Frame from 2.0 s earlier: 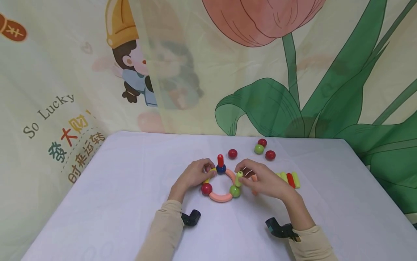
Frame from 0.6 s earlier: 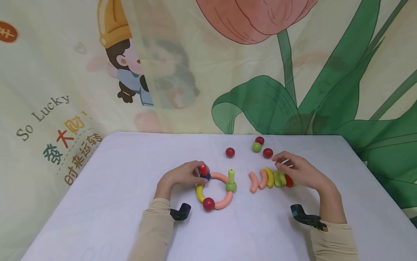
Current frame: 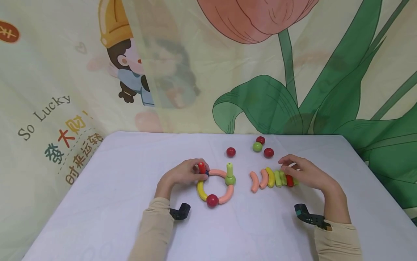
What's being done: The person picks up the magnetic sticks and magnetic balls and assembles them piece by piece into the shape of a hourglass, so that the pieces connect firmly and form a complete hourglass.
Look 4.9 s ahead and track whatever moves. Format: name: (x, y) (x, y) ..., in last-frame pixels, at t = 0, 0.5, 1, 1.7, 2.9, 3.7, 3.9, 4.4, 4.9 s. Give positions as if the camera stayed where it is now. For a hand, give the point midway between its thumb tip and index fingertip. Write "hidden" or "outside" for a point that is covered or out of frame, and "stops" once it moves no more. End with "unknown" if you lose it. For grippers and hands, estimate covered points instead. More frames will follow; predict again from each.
light green magnetic stick: (229, 170) (225, 169) (226, 170) (222, 162) (218, 159) stops
light green magnetic stick: (295, 181) (295, 181) (295, 177) (295, 170) (264, 167) (246, 170) (242, 172) (237, 176) (236, 179)
left hand: (207, 177) (198, 175) (217, 175) (215, 171) stops
right hand: (280, 167) (290, 170) (291, 174) (291, 166) (261, 164) (244, 168) (240, 170) (234, 175) (234, 178)

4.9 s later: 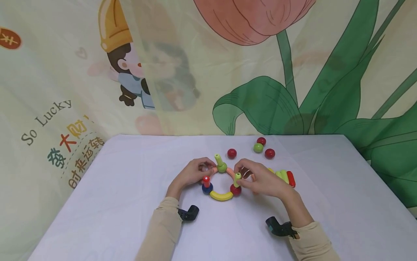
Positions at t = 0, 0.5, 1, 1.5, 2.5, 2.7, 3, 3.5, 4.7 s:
red magnetic ball: (232, 154) (232, 154) (232, 154) (232, 154) (231, 154) (231, 156) (232, 158) (234, 158) (237, 163)
right hand: (236, 179) (244, 170) (246, 165) (240, 163) (230, 156) (229, 158) (230, 159) (231, 159) (235, 166)

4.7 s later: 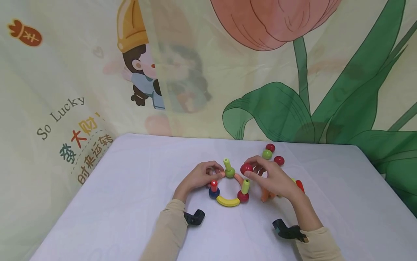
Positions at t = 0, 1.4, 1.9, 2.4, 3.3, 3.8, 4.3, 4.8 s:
light green magnetic stick: (227, 165) (227, 165) (227, 165) (227, 165) (229, 166) (230, 167) (233, 169) (233, 171)
light green magnetic stick: (246, 187) (242, 187) (238, 189) stops
red magnetic ball: (246, 169) (242, 174) (233, 175) stops
left hand: (223, 174) (218, 183) (220, 183) stops
right hand: (245, 171) (239, 180) (232, 182) (231, 182) (230, 170) (230, 171) (232, 174) (231, 176)

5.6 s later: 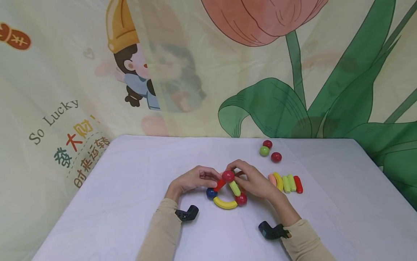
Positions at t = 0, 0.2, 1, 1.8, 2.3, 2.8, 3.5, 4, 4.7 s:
red magnetic stick: (298, 184) (298, 184) (298, 184) (298, 184) (298, 184) (298, 184) (299, 182) (295, 174) (291, 163)
left hand: (219, 183) (219, 183) (223, 173) (221, 172) stops
right hand: (228, 177) (228, 177) (249, 166) (281, 170) (291, 176) (294, 181) (294, 178) (292, 170) (290, 159)

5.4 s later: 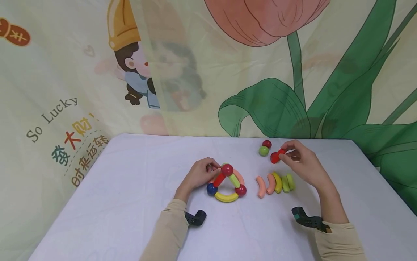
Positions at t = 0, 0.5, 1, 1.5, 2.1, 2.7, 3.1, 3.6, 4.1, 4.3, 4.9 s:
light green magnetic stick: hidden hidden hidden hidden hidden (225, 167) (223, 168) (221, 170) (219, 171) (218, 171) (215, 171)
red magnetic stick: (278, 156) (268, 158) (264, 155) (252, 157) (243, 159) (237, 161) (237, 163) (235, 162) (232, 162) (231, 161) (228, 158)
right hand: (280, 154) (271, 156) (267, 152) (254, 154) (245, 158) (243, 158) (278, 163) (290, 177) (289, 178) (291, 177) (292, 177)

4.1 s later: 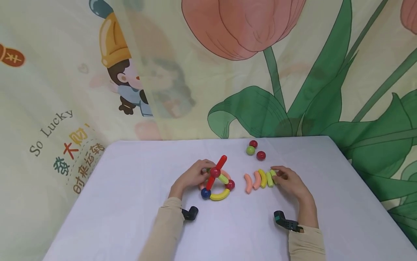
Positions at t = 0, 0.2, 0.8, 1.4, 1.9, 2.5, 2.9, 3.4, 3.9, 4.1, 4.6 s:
light green magnetic stick: (210, 171) (209, 171) (207, 172) (206, 177) (206, 179) (207, 183) (208, 182) (210, 182) (211, 182) (211, 182) hidden
light green magnetic stick: (274, 176) (275, 175) (276, 176) (276, 175) (276, 175) (268, 166) (262, 162) (248, 159) (239, 157) (235, 157) (226, 159)
left hand: (213, 173) (212, 173) (211, 174) (203, 178) (209, 171) (209, 174) (209, 174) (209, 174) (209, 174) (209, 172) (222, 169)
right hand: (272, 173) (274, 172) (275, 173) (275, 172) (276, 171) (271, 160) (265, 156) (250, 154) (241, 153) (238, 154) (229, 156)

